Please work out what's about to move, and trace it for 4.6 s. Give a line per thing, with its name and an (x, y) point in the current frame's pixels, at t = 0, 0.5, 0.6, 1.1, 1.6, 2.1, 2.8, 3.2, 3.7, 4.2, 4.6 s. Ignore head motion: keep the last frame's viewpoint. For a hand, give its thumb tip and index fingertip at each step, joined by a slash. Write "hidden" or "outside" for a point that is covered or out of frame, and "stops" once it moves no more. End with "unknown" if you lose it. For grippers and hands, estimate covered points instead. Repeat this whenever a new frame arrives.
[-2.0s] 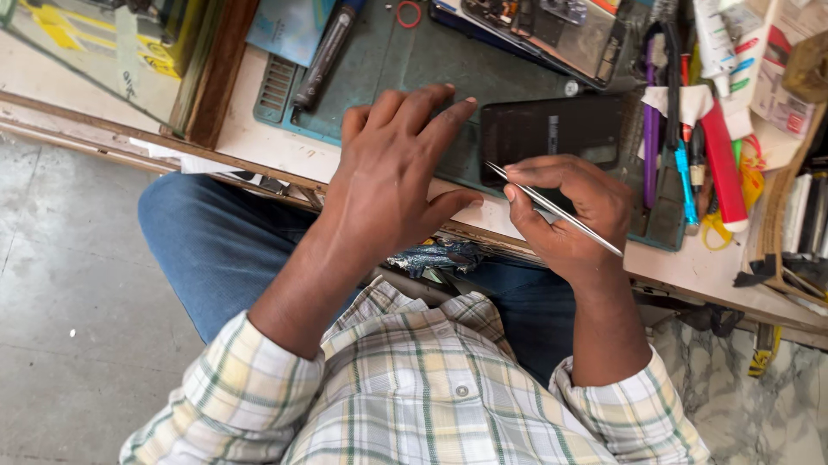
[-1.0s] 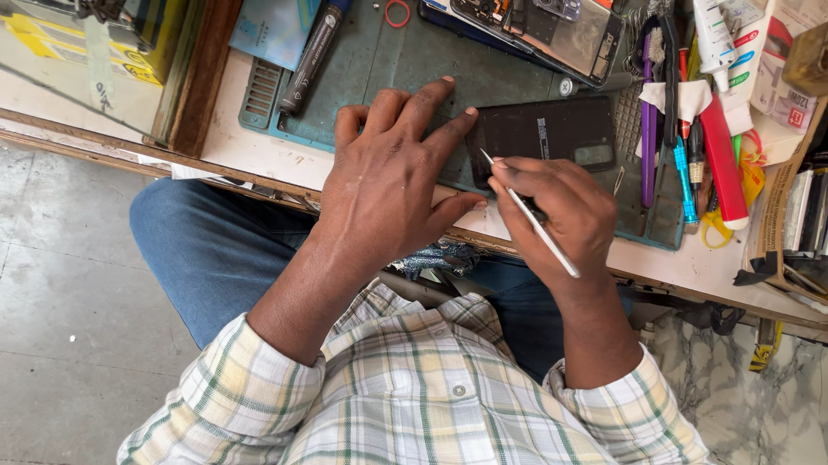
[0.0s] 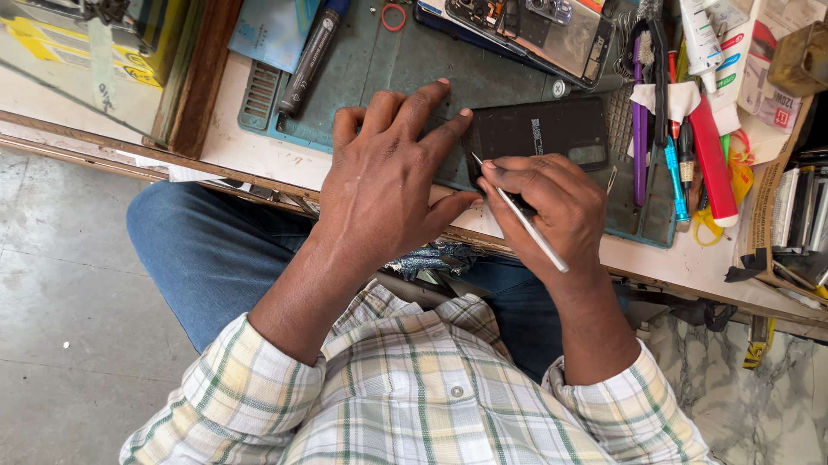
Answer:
black phone back cover: (534, 139) (535, 144) (534, 143) (535, 145) (536, 159) (536, 159) (527, 154) (535, 150) (533, 154) (525, 155) (527, 156)
silver metal tweezers: (520, 213) (533, 204) (534, 209) (530, 213) (544, 224) (606, 222) (653, 201) (632, 210) (621, 202) (634, 221) (624, 214)
left hand: (471, 199)/(458, 116) (475, 202)/(458, 117) (473, 202)/(458, 117) (472, 200)/(457, 115) (478, 208)/(471, 135) (465, 257)/(428, 241) (520, 195)/(536, 145) (517, 192)/(531, 145) (516, 194)/(529, 150) stops
right hand: (482, 180)/(489, 171) (494, 174)/(503, 164) (491, 180)/(501, 169) (484, 183)/(492, 176) (494, 192)/(505, 183) (566, 213)/(576, 191) (618, 172)/(630, 168) (600, 172)/(617, 173) (599, 167)/(614, 166) (596, 181)/(611, 180) (599, 177)/(616, 176)

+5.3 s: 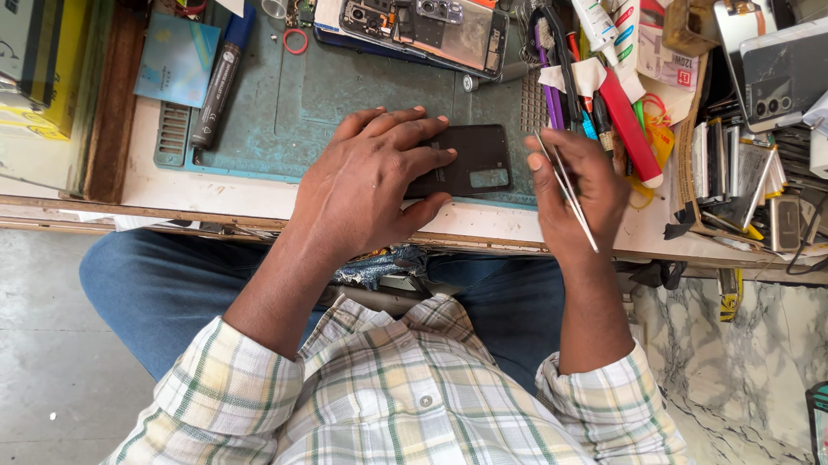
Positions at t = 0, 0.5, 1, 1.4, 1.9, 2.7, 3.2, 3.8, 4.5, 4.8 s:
black phone back cover: (444, 161) (439, 161) (439, 161) (446, 159) (444, 159) (444, 142) (454, 144) (452, 144) (453, 142) (442, 125)
silver metal tweezers: (567, 191) (557, 197) (585, 215) (581, 209) (569, 194) (589, 193) (588, 191) (582, 194) (589, 191) (616, 190)
left hand: (440, 201)/(444, 154) (440, 199)/(442, 154) (440, 199)/(440, 151) (443, 200)/(434, 140) (443, 200)/(432, 140) (430, 163)/(432, 99) (433, 176)/(461, 97) (430, 179)/(456, 106) (431, 172)/(456, 98) (418, 141)/(442, 95)
right hand: (532, 158)/(541, 143) (527, 162)/(526, 155) (539, 165)/(533, 169) (529, 168)/(526, 161) (541, 157)/(547, 125) (533, 194)/(544, 180) (536, 193)/(552, 183) (531, 195)/(548, 190) (538, 187)/(557, 181) (581, 180)/(587, 169)

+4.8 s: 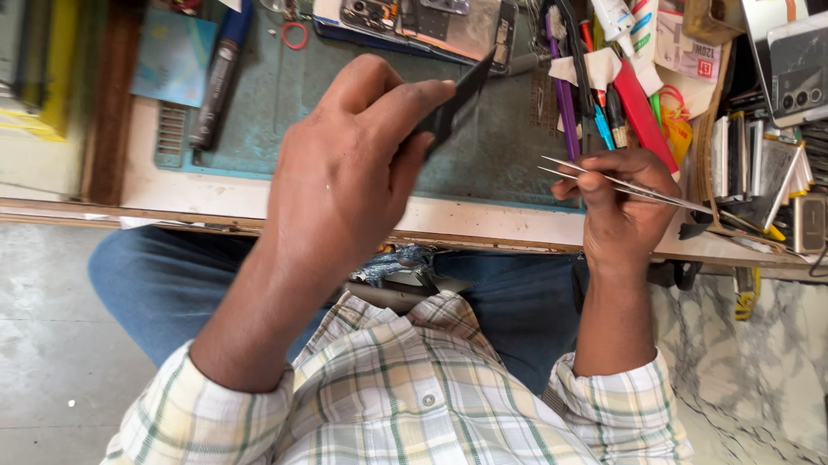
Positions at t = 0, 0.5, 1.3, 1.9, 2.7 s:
black phone back cover: (437, 123) (449, 191) (477, 206) stops
silver metal tweezers: (626, 187) (531, 220) (546, 181) (539, 181) (524, 180)
left hand: (413, 139)/(438, 90) (468, 279)/(456, 221) (434, 226)/(427, 190) (453, 225)/(410, 167) (449, 222)/(410, 167)
right hand: (589, 176)/(595, 165) (484, 229)/(506, 204) (512, 183)/(507, 147) (499, 183)/(496, 169) (491, 182)/(487, 166)

